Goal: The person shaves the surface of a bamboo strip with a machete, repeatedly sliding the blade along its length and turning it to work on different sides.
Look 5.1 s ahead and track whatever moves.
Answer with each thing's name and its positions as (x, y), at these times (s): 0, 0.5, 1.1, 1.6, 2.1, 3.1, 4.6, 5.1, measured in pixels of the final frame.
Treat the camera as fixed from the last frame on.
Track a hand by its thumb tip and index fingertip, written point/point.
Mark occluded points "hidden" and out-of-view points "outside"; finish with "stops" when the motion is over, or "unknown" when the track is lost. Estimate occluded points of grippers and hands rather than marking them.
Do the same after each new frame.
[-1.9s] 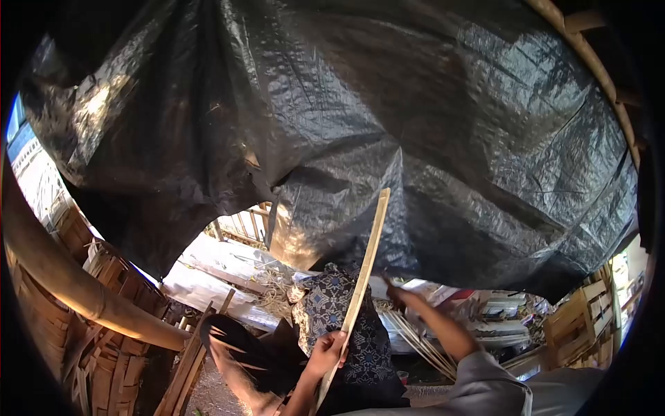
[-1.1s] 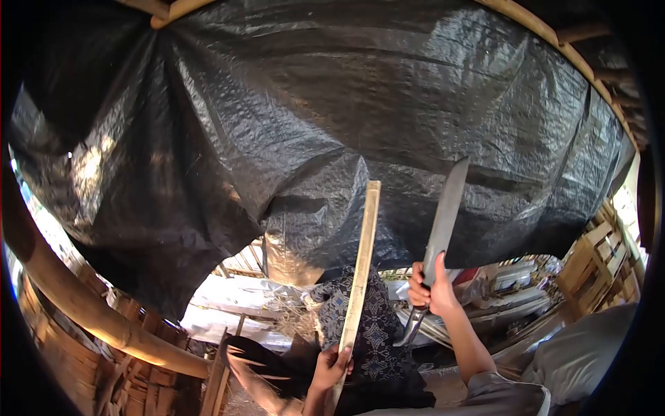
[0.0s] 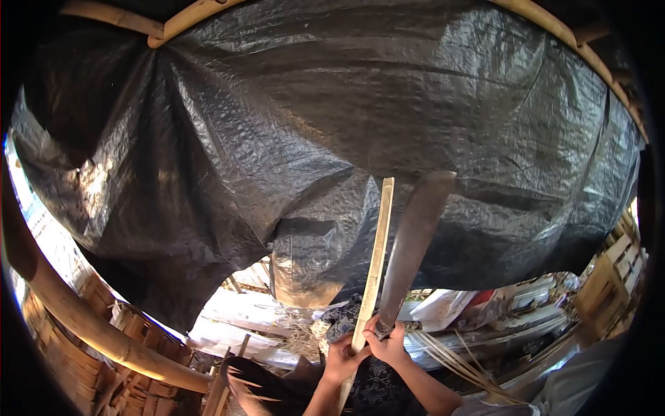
long flat bamboo strip: (370, 294) (315, 295) (316, 282) (306, 287) (306, 274) (302, 282) (307, 303) (310, 303)
machete: (409, 250) (381, 217) (341, 263) (327, 281) (305, 277) (310, 260) (311, 295) (313, 335)
left hand: (372, 347)/(368, 337) (327, 347)/(326, 344) (323, 348)/(320, 348) (320, 350)/(317, 349) (321, 328)/(317, 328) (318, 331)/(310, 337) (321, 339)/(312, 342) (322, 341)/(321, 333)
right hand: (361, 331)/(370, 329) (372, 309)/(383, 313) (348, 316)/(360, 322) (344, 328)/(354, 323) (355, 284)/(354, 276) (365, 273)/(361, 266) (361, 297)/(364, 284) (354, 320)/(353, 295)

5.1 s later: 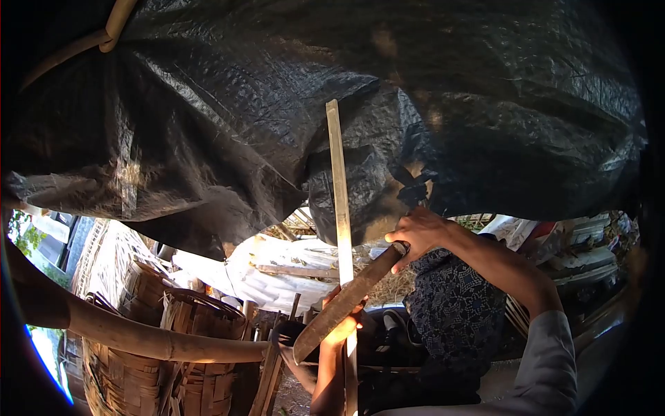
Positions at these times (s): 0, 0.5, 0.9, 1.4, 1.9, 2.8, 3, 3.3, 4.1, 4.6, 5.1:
long flat bamboo strip: (345, 257) (348, 257) (351, 262) (354, 249) (355, 251) (354, 262) (369, 262) (373, 270) (370, 253) (363, 251) (370, 271)
machete: (351, 294) (354, 295) (345, 251) (349, 265) (354, 268) (346, 245) (350, 214) (361, 191) (370, 273) (365, 268) (354, 192)
left hand: (362, 302)/(360, 292) (364, 299)/(362, 291) (370, 299)/(364, 302) (372, 296)/(361, 302) (367, 302)/(359, 302) (367, 301)/(359, 304) (379, 305)/(368, 309) (384, 313)/(375, 314) (377, 318)/(368, 313) (371, 320)/(367, 313) (380, 322)/(372, 320)
right hand: (399, 274)/(398, 241) (391, 276)/(385, 244) (387, 262)/(400, 234) (392, 261)/(406, 236) (392, 253)/(405, 233) (386, 247)/(407, 229) (390, 234)/(409, 227) (396, 228)/(416, 221) (405, 252)/(408, 232) (395, 252)/(402, 230) (406, 226)/(408, 217)

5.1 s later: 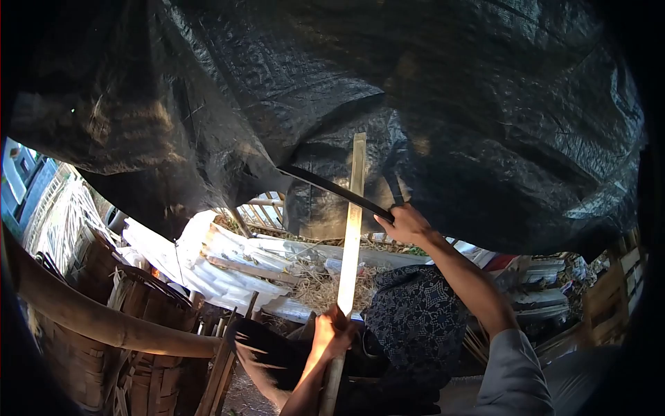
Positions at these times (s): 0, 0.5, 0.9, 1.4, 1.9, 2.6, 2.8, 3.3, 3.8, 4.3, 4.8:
long flat bamboo strip: (349, 270) (332, 260) (347, 242) (337, 261) (351, 260) (340, 263) (351, 258) (342, 262) (338, 260) (353, 257) (347, 244)
machete: (342, 192) (342, 245) (352, 251) (341, 203) (340, 246) (347, 187) (357, 281) (351, 221) (352, 186) (344, 228) (337, 270)
left hand: (355, 323)/(347, 320) (343, 316)/(343, 307) (352, 322)/(350, 317) (344, 312)/(334, 313) (355, 313)/(346, 312) (346, 315)/(339, 314) (350, 321)/(345, 319) (351, 315)/(341, 317) (348, 310)/(337, 311) (357, 310)/(347, 316) (351, 301)/(342, 309)

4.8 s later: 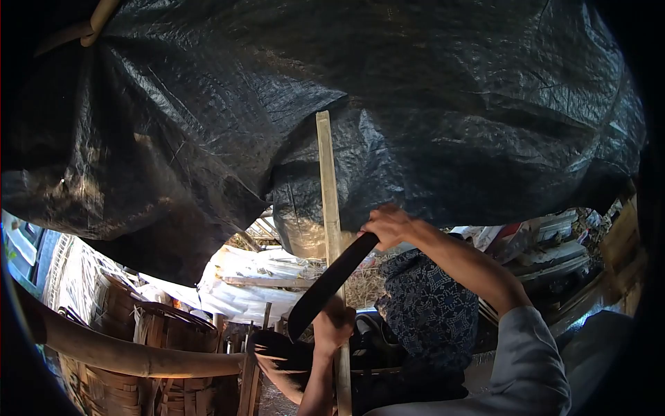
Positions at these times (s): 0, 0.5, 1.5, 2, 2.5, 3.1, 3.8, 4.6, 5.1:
long flat bamboo strip: (334, 256) (340, 257) (324, 258) (335, 253) (351, 266) (348, 269) (323, 264) (333, 277) (375, 271)
machete: (332, 279) (345, 289) (307, 253) (320, 201) (353, 151) (340, 183) (316, 252) (362, 144) (432, 227)
left hand: (347, 310)/(338, 319) (350, 307)/(345, 311) (340, 296)/(333, 300) (350, 293)/(341, 299) (362, 302)/(355, 308) (360, 309)/(354, 310) (331, 294)/(331, 298) (339, 320)/(343, 331) (379, 320)/(377, 326)
right hand: (378, 240)/(371, 233) (376, 244)/(372, 241) (361, 245)/(357, 239) (358, 217)/(376, 225) (375, 183)/(386, 202) (381, 198)/(394, 199) (366, 236)/(370, 230) (409, 184)/(411, 174) (449, 273)/(452, 273)

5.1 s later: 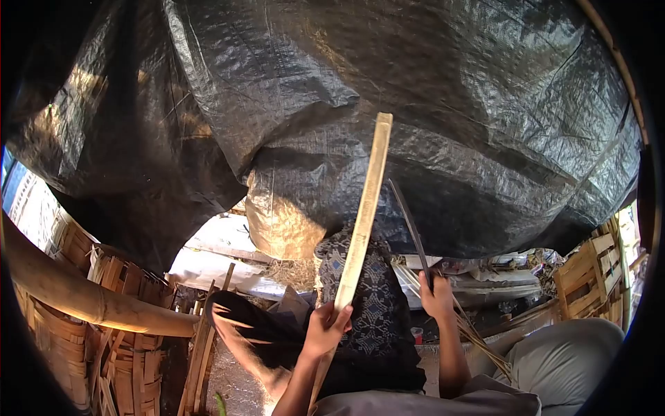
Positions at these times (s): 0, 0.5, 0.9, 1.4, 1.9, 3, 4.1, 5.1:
long flat bamboo strip: (355, 260) (360, 277) (357, 274) (325, 279) (329, 276) (319, 261) (314, 247) (318, 262)
machete: (412, 231) (378, 241) (357, 251) (309, 272) (305, 283) (308, 290) (301, 267) (293, 302)
dark patterned batik cloth: (364, 291) (347, 285) (310, 282) (277, 303) (290, 309) stops
left hand: (352, 308)/(348, 313) (306, 294)/(308, 290) (236, 281)/(234, 273) (237, 328)/(205, 329) (323, 307)/(315, 310) (316, 294)/(315, 287) (314, 286)/(312, 298) (318, 306)/(319, 317)
right hand: (420, 277)/(422, 277) (387, 276)/(383, 270) (380, 288)/(379, 268) (349, 300)/(348, 276) (345, 304)/(359, 277) (351, 292)/(365, 275) (346, 265)/(364, 248) (338, 294)/(356, 273)

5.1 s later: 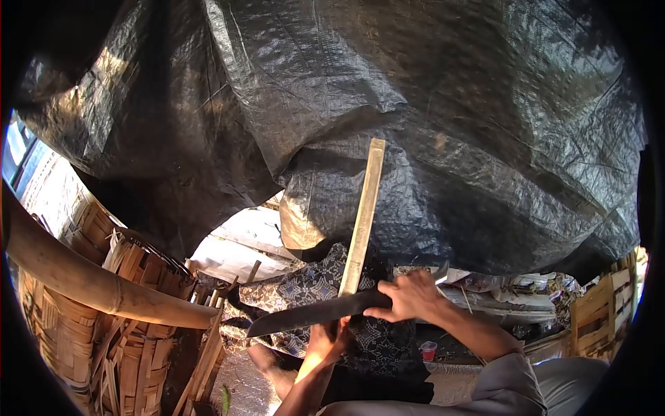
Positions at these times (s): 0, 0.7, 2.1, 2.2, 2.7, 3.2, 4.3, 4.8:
long flat bamboo strip: (352, 272) (344, 296) (332, 302) (333, 299) (325, 312) (317, 315) (334, 291) (350, 279)
machete: (322, 311) (339, 250) (311, 264) (297, 316) (313, 309) (311, 288) (394, 267) (394, 290)
left hand: (347, 317)/(345, 327) (346, 334)/(342, 342) (329, 350)/(324, 360) (327, 355)/(320, 363) (314, 368)/(308, 376) (304, 371)/(300, 379) (319, 365)/(315, 369) (346, 327)/(337, 328)
right hand: (369, 308)/(389, 287) (380, 275)/(402, 269) (355, 288)/(382, 279) (352, 309)/(375, 288) (361, 299)/(384, 280) (364, 282)/(388, 270) (397, 290)/(407, 305) (404, 323)/(403, 335)

